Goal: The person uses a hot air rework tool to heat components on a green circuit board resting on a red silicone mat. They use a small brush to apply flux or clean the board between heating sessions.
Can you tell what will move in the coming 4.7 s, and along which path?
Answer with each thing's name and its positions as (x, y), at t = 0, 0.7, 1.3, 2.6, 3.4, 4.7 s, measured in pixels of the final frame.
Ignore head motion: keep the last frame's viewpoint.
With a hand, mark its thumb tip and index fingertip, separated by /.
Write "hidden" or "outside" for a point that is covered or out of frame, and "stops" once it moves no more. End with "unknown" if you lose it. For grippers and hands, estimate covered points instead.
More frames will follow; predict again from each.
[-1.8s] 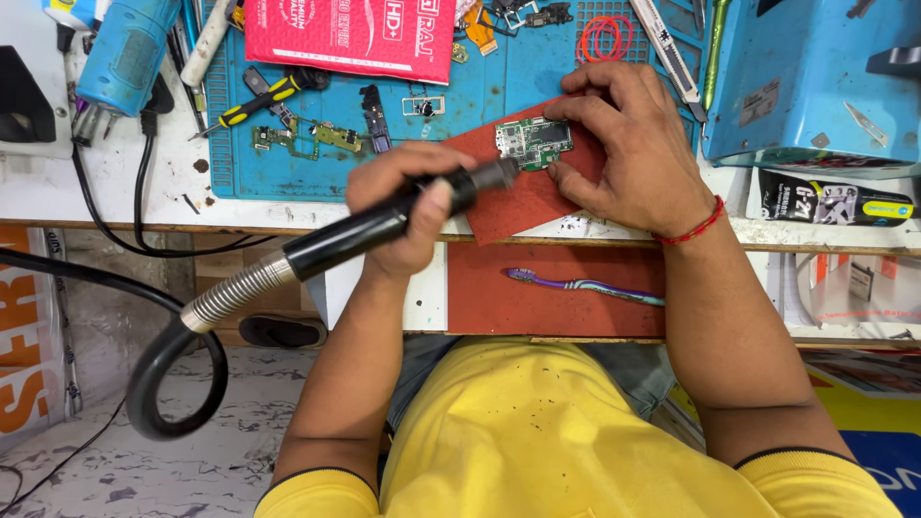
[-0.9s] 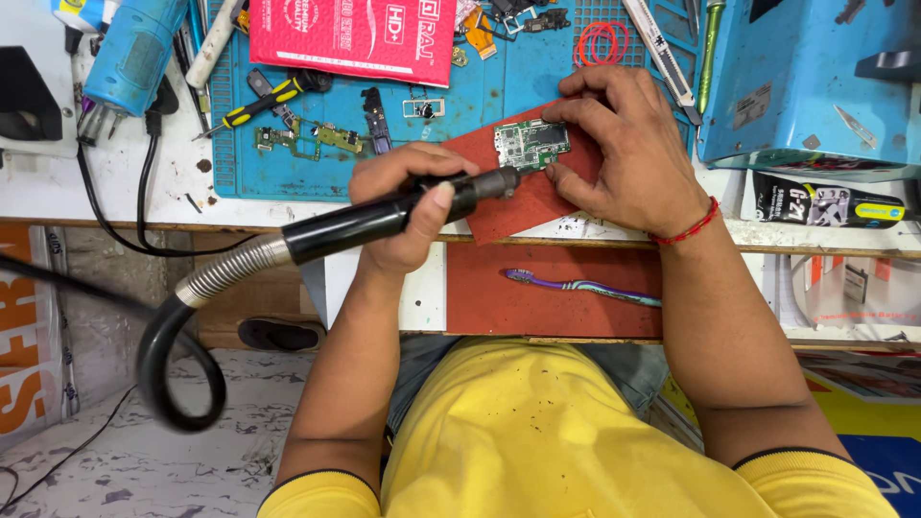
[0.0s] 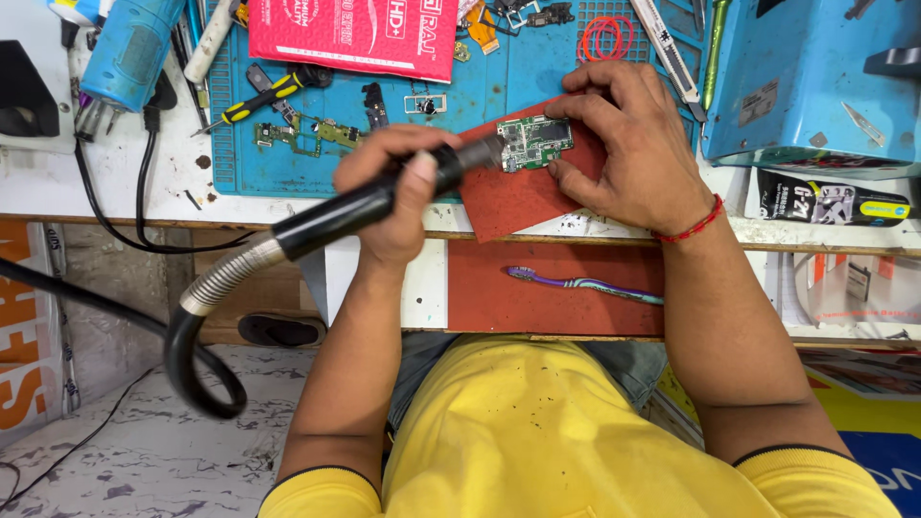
black hot air rework handpiece: (363, 206) (355, 204) (373, 219) (358, 203) (372, 214) (387, 202)
left hand: (427, 161)/(433, 145) (422, 154)/(428, 139) (438, 172)/(442, 155) (413, 158)/(419, 139) (441, 172)/(446, 152) (465, 173)/(466, 134)

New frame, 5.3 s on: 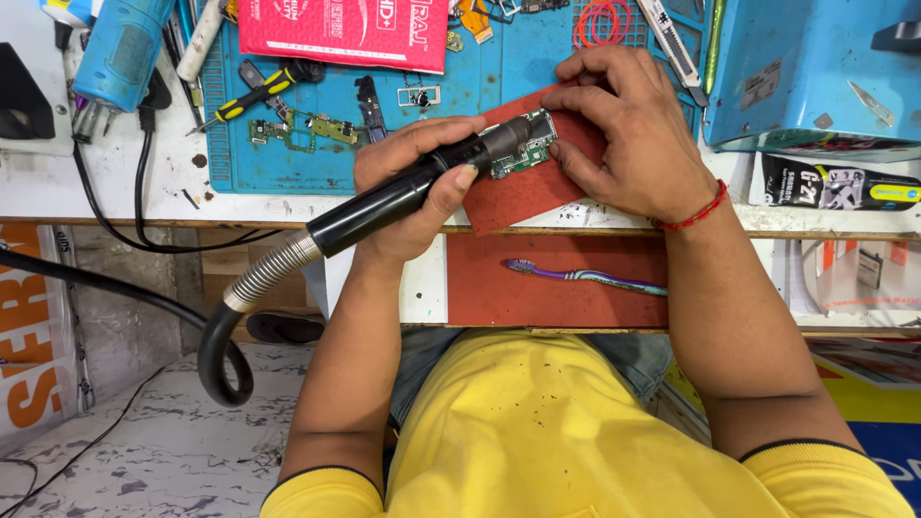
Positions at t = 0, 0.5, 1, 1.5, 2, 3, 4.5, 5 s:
black hot air rework handpiece: (389, 200) (401, 201) (386, 203) (392, 212) (373, 209) (364, 211) (343, 202) (344, 201)
small green circuit board: (520, 142) (518, 145) (519, 144) (517, 138) (521, 140) (535, 125) (529, 135) (529, 145)
left hand: (474, 171)/(470, 128) (482, 176)/(477, 134) (468, 170)/(463, 134) (468, 182)/(464, 150) (443, 163)/(443, 135) (426, 155)/(426, 132) (411, 156)/(421, 141) (409, 161)/(421, 152)
right hand: (560, 151)/(549, 104) (559, 151)/(548, 103) (559, 152)/(548, 105) (560, 152)/(549, 104) (564, 140)/(546, 102) (558, 155)/(548, 95) (553, 165)/(546, 104) (557, 172)/(541, 118)

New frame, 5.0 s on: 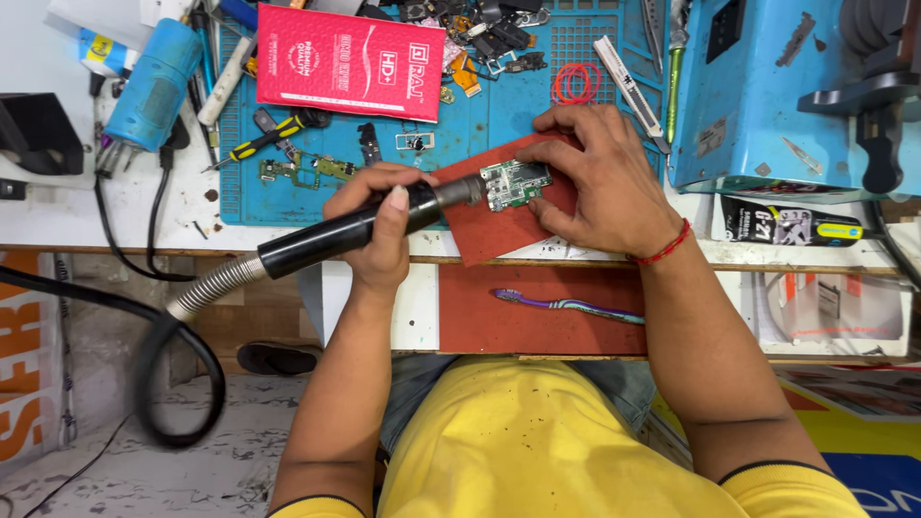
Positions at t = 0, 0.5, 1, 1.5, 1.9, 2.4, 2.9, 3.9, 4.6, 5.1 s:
black hot air rework handpiece: (345, 232) (346, 232) (335, 228) (337, 225) (364, 234) (358, 230) (373, 231) stops
left hand: (406, 197)/(417, 188) (409, 194)/(419, 185) (402, 197)/(416, 188) (404, 183)/(412, 175) (425, 194)/(427, 177) (426, 195)/(431, 179) (439, 201)/(440, 180) (435, 197)/(437, 176) (440, 193)/(440, 171) (439, 191)/(440, 169)

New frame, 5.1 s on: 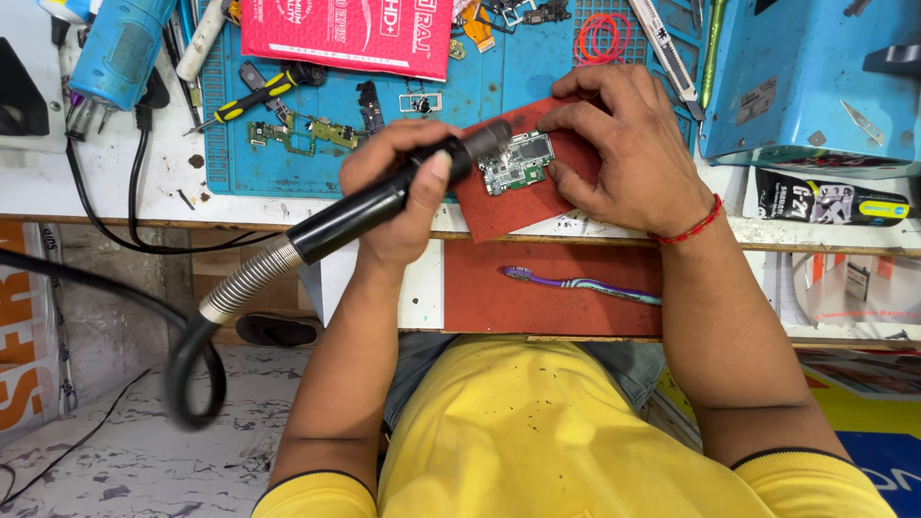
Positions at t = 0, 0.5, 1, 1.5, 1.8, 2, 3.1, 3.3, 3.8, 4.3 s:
left hand: (446, 164)/(446, 138) (438, 165)/(439, 142) (448, 169)/(449, 146) (446, 172)/(448, 149) (442, 180)/(447, 156) (439, 178)/(445, 153) (428, 155)/(433, 135) (447, 167)/(446, 143) (438, 160)/(440, 136) (444, 169)/(445, 143)

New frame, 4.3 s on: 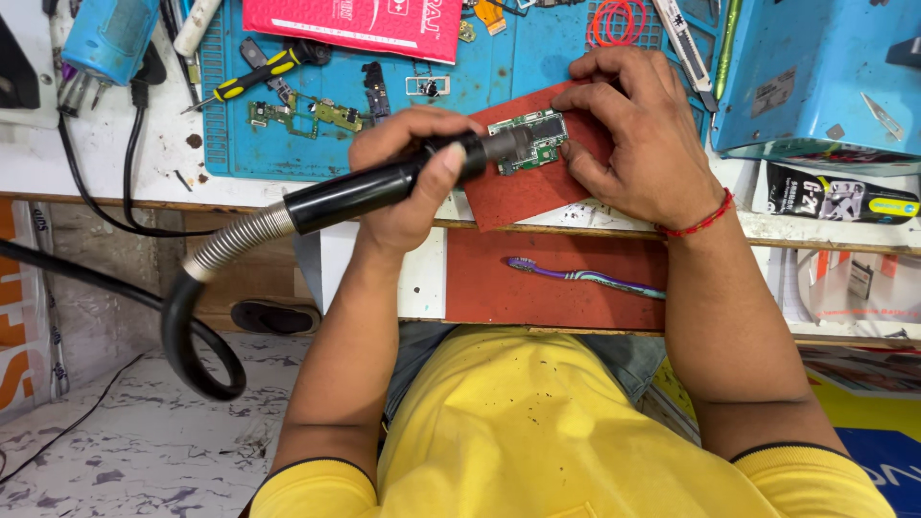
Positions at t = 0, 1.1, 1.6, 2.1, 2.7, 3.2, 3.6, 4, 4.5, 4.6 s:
black hot air rework handpiece: (380, 184) (358, 182) (354, 184) (362, 185) (355, 183) (352, 190) (365, 197) (368, 203) (361, 197) (361, 197)
left hand: (461, 157)/(462, 130) (426, 140)/(437, 124) (422, 140)/(435, 131) (434, 148)/(442, 134) (425, 142)/(435, 130) (422, 149)/(431, 134) (425, 152)/(436, 140) (433, 164)/(440, 147) (424, 157)/(435, 144) (425, 155)/(436, 142)
right hand: (572, 147)/(568, 109) (553, 168)/(554, 110) (564, 162)/(556, 109) (584, 160)/(555, 108) (575, 160)/(553, 107) (558, 169)/(547, 113) (560, 172)/(551, 115) stops

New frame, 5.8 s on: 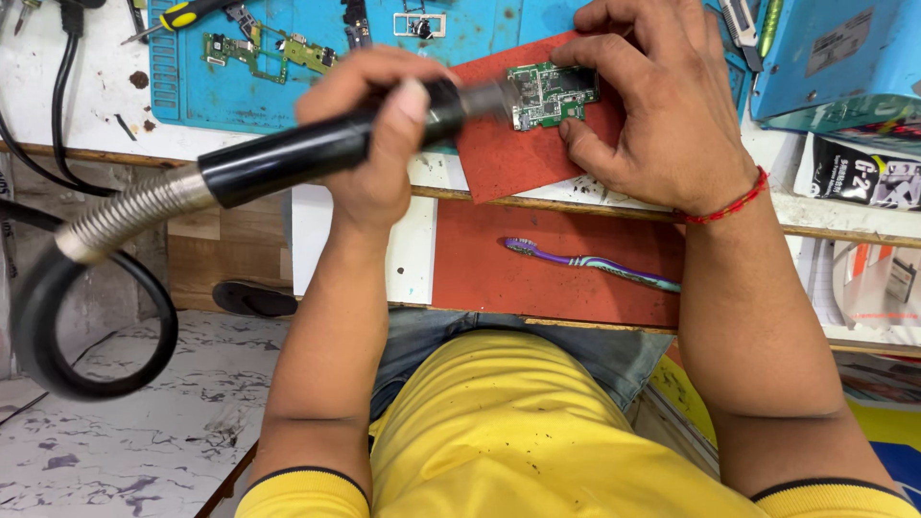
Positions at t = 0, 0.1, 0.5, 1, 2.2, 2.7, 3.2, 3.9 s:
black hot air rework handpiece: (328, 145) (314, 141) (313, 142) (329, 152) (299, 131) (281, 130) (284, 128) (298, 132)
left hand: (403, 87)/(416, 73) (406, 81)/(417, 73) (388, 74)/(408, 66) (410, 90)/(421, 75) (383, 87)/(410, 72) (380, 86)/(401, 71) (379, 80)/(399, 72) (404, 82)/(414, 68)

